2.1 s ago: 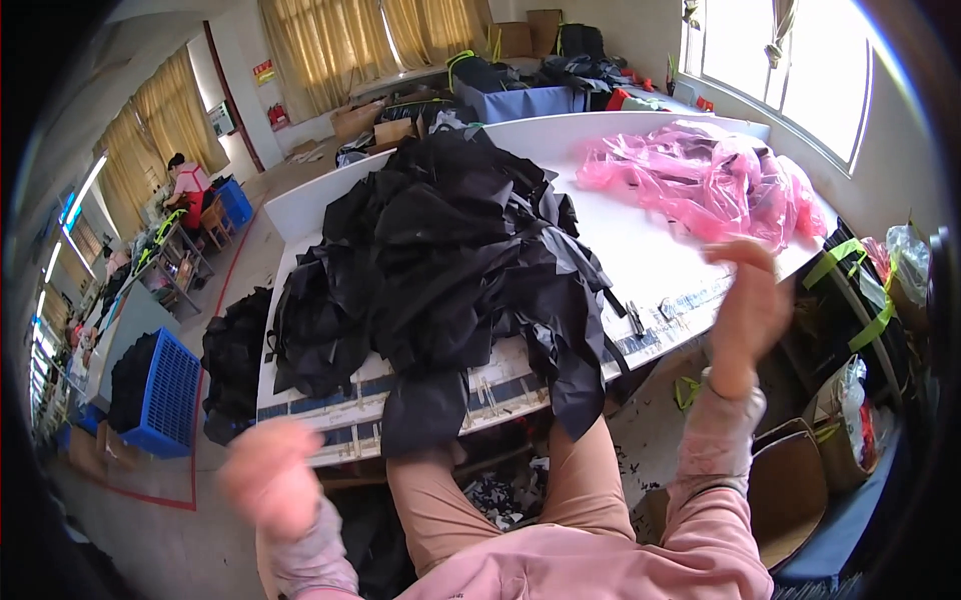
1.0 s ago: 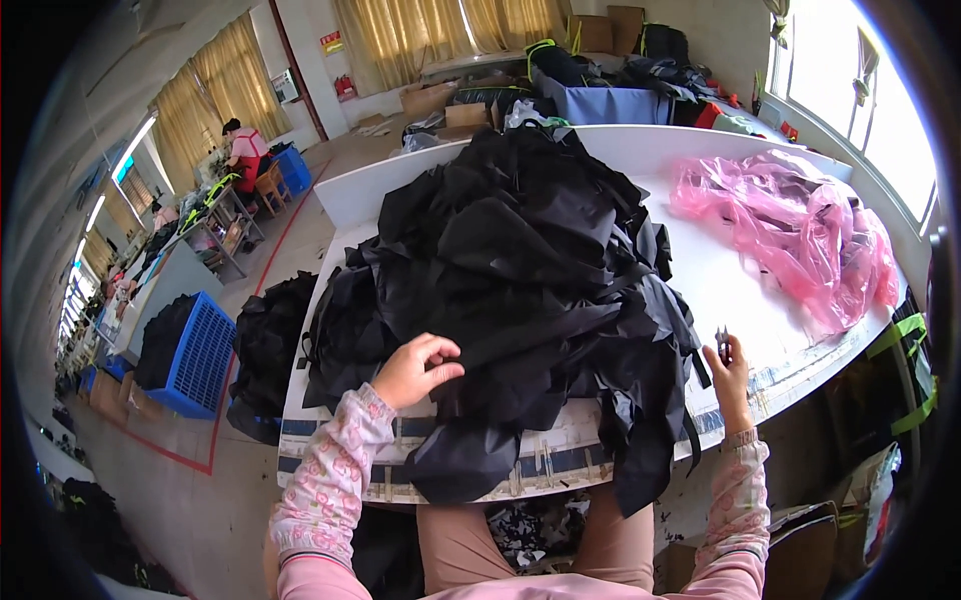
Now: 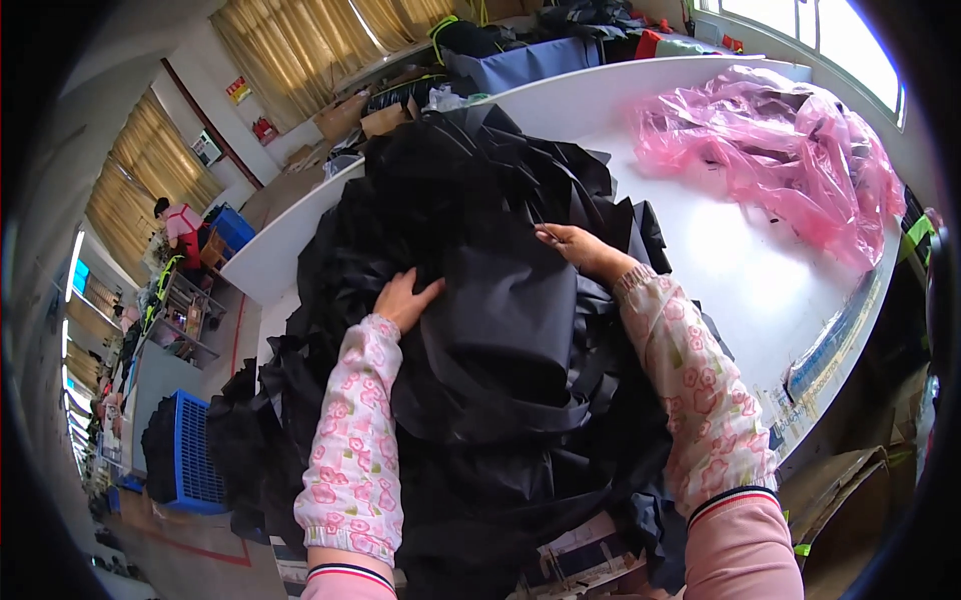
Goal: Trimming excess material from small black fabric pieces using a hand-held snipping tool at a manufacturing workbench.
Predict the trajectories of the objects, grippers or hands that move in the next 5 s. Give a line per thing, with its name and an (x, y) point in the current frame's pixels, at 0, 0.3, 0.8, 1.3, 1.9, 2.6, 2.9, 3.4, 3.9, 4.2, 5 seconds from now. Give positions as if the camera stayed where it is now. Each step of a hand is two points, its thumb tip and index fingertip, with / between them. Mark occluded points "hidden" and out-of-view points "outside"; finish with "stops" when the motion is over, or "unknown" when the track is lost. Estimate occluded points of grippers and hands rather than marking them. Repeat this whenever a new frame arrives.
small metal thread snips: (544, 234) (569, 269) (653, 499) (530, 507) (606, 513) (685, 511) outside outside outside outside outside
heap of black fabric pieces: (480, 345) (479, 361) (430, 438) (428, 386) (480, 347) (490, 331) stops
black fabric piece: hidden hidden hidden hidden (694, 526) (693, 532) outside outside outside outside outside
left hand: (446, 284)/(417, 267) (450, 340)/(425, 316) (313, 401)/(281, 379) (364, 459)/(345, 443) (450, 455)/(446, 429) outside outside outside outside outside outside
right hand: (538, 237)/(533, 232) (558, 272)/(556, 261) (633, 473)/(607, 427) (565, 499)/(532, 480) (691, 395)/(678, 383) (678, 521)/(698, 498) outside/(723, 598) outside outside outside outside

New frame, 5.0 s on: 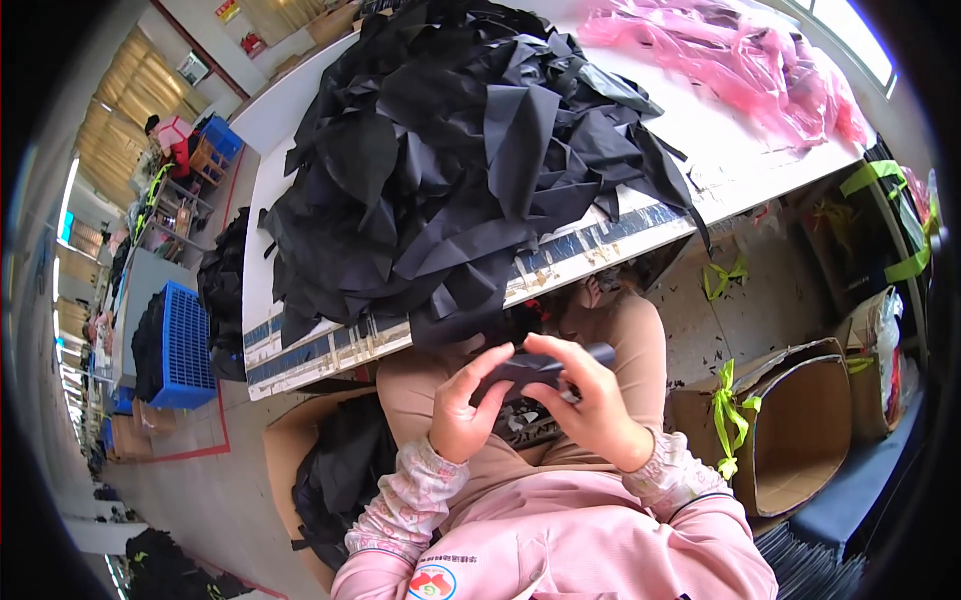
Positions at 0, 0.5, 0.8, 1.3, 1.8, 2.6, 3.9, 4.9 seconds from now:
small metal thread snips: (568, 385) (561, 384) (557, 384) (546, 381) (552, 359) (515, 402) (526, 398) (533, 406)
black fabric piece: (529, 372) (525, 383) (515, 393) (516, 394) (525, 409) (495, 362) (510, 370) (513, 399)
left hand: (506, 384)/(499, 349) (503, 392)/(503, 376) (494, 387)/(502, 377) (511, 414)/(512, 397) (508, 414)/(508, 398) (483, 393)/(477, 383) (500, 407)/(495, 396) (500, 421)/(503, 411)
right hand: (539, 383)/(543, 344) (534, 389)/(539, 376) (526, 397)/(533, 383) (521, 390)/(531, 381) (517, 388)/(516, 371) (508, 424)/(512, 420) (512, 416)/(525, 408) (529, 433)/(557, 414)

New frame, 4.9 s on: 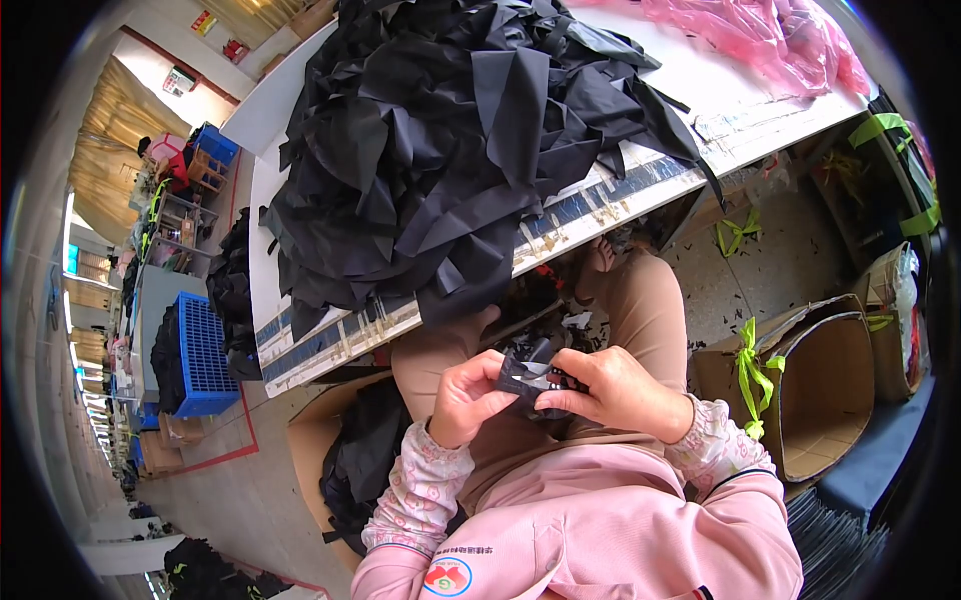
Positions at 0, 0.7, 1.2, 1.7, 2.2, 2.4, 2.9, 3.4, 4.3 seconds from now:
small metal thread snips: (547, 378) (547, 378) (553, 383) (548, 409) (543, 418) (546, 415) (542, 381) stops
black fabric piece: (526, 372) (532, 379) (544, 411) (531, 444) (528, 452) (528, 454) (524, 366) (523, 371) (513, 380)
left hand: (514, 396)/(517, 386) (522, 402)/(528, 389) (518, 413)/(525, 402) (508, 430)/(510, 422) (513, 441)/(516, 434) (514, 441)/(518, 434) (516, 382)/(519, 370) (516, 386)/(518, 377) (503, 389)/(498, 380)
right hand: (544, 408)/(573, 385) (551, 401)/(578, 381) (557, 407)/(590, 385) (560, 434)/(570, 399) (555, 441)/(565, 412) (558, 440)/(573, 410) (540, 405)/(562, 377) stops

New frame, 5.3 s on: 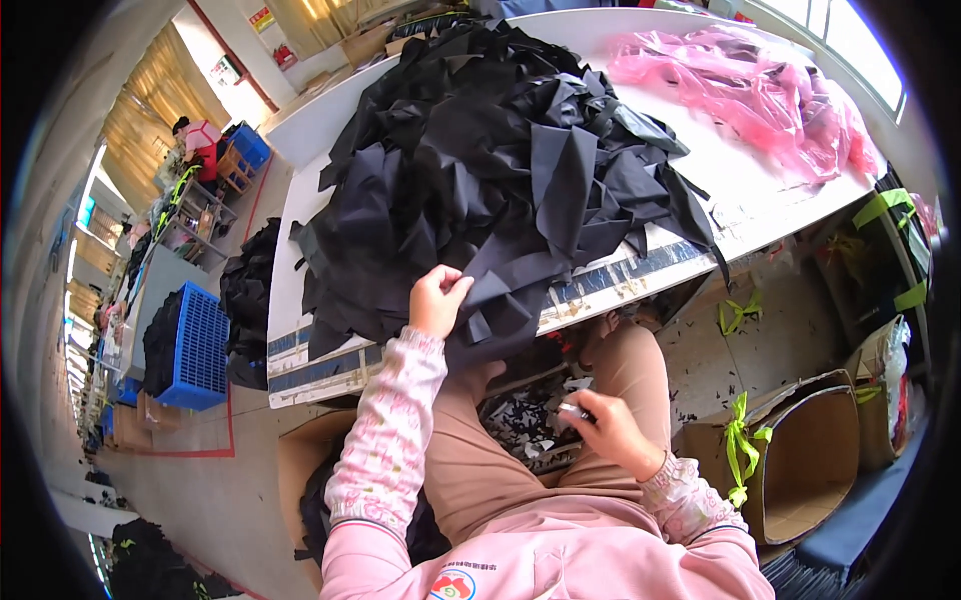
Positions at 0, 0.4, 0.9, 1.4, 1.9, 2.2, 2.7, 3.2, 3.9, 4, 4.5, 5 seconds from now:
small metal thread snips: (575, 411) (552, 385) (593, 376) (635, 366) (647, 365) (659, 355) (576, 404) (578, 404) (576, 396) (580, 389) (581, 370) (548, 427)
black fabric piece: (503, 273) (503, 349) (559, 452) (559, 390) (561, 375) (573, 374) (566, 386) (550, 412) (561, 435) (564, 441) (543, 409) (533, 383)
left hand: (470, 282)/(460, 284) (494, 408)/(494, 395) (544, 528)/(585, 463) (520, 413)/(515, 378) (502, 400)/(476, 363) (512, 409)/(479, 362) (527, 415)/(524, 378) (526, 420)/(531, 410) (541, 442)/(545, 429) (540, 444)/(544, 431) (525, 427)/(527, 412) (525, 422)/(523, 409)
right hand: (565, 418)/(570, 404) (542, 392)/(533, 362) (619, 475)/(612, 461) (602, 400)/(599, 356) (605, 388)/(617, 341) (625, 369)/(646, 324) (554, 409)/(560, 389) (558, 417)/(561, 408) (553, 418)/(556, 410) (552, 416)/(553, 405) (567, 403)/(579, 382) (538, 449)/(550, 444)

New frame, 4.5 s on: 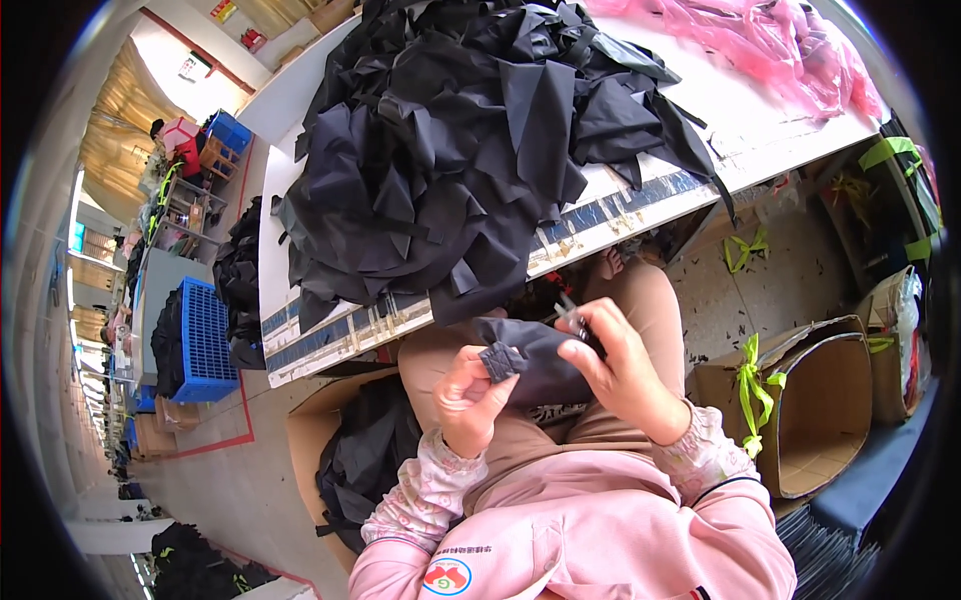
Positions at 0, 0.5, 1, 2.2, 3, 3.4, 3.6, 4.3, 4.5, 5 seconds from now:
small metal thread snips: (572, 318) (540, 383) (542, 381) (542, 381) (549, 383) (555, 376) (557, 382) (557, 383) (559, 387) (560, 409)
black fabric piece: (533, 363) (520, 335) (525, 336) (528, 338) (539, 341) (534, 364) (536, 371) (542, 386) (547, 394) (544, 443)
left hand: (515, 385)/(515, 368) (516, 379)/(511, 365) (523, 382)/(520, 368) (529, 385)/(523, 372) (532, 387)/(531, 374) (519, 396)/(519, 383) (525, 407)/(525, 390) (532, 413)/(537, 401) (527, 414)/(535, 403) (506, 431)/(513, 429)
right hand: (558, 356)/(571, 331) (530, 409)/(545, 401) (528, 406)/(547, 391) (528, 405)/(551, 393) (539, 400)/(550, 398) (552, 404)/(579, 397) (554, 413)/(584, 392) (557, 408)/(587, 390) (562, 411)/(590, 393) (568, 437)/(585, 408)

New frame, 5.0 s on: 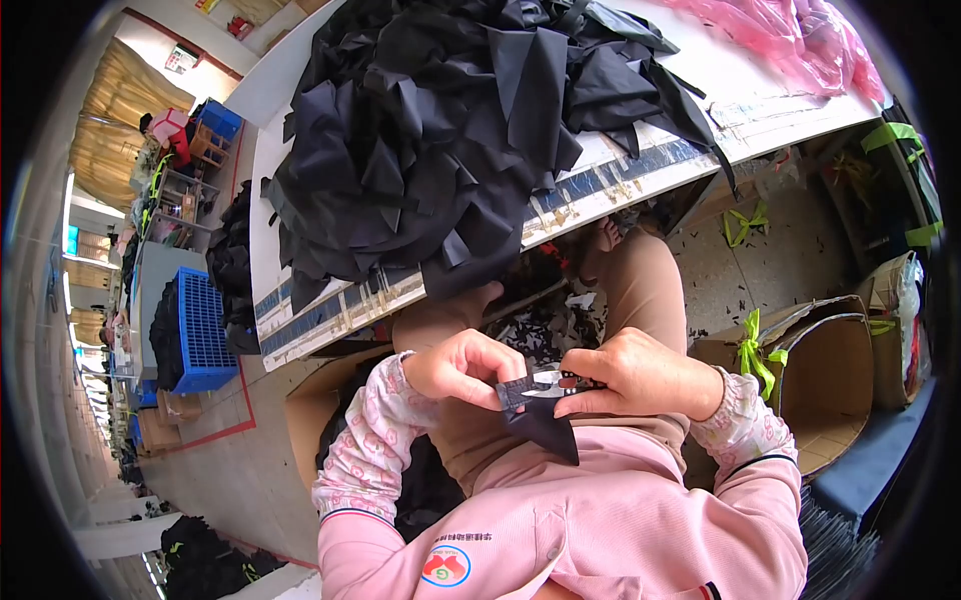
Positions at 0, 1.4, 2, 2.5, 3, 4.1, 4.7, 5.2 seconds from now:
small metal thread snips: (557, 384) (549, 408) (561, 371) (559, 365) (557, 366) (591, 310) (580, 347) (577, 297)
black fabric piece: (541, 420) (544, 436) (545, 345) (539, 344) (537, 346) (400, 433) hidden hidden
black fabric piece: hidden (318, 126) (318, 126) (318, 126) (318, 126) (318, 126) (318, 126) (370, 206)
left hand: (501, 409)/(508, 406) (516, 432)/(517, 429) (527, 368)/(534, 359) (528, 371)/(529, 364) (531, 376)/(533, 368) (396, 492)/(389, 485) (342, 180)/(326, 178) (462, 325)/(452, 297)
right hand: (565, 414)/(583, 383) (562, 431)/(574, 401) (556, 395)/(585, 371) (550, 393)/(586, 370) (551, 393)/(587, 370) (584, 334)/(601, 312) (573, 357)/(585, 344) (559, 303)/(549, 286)

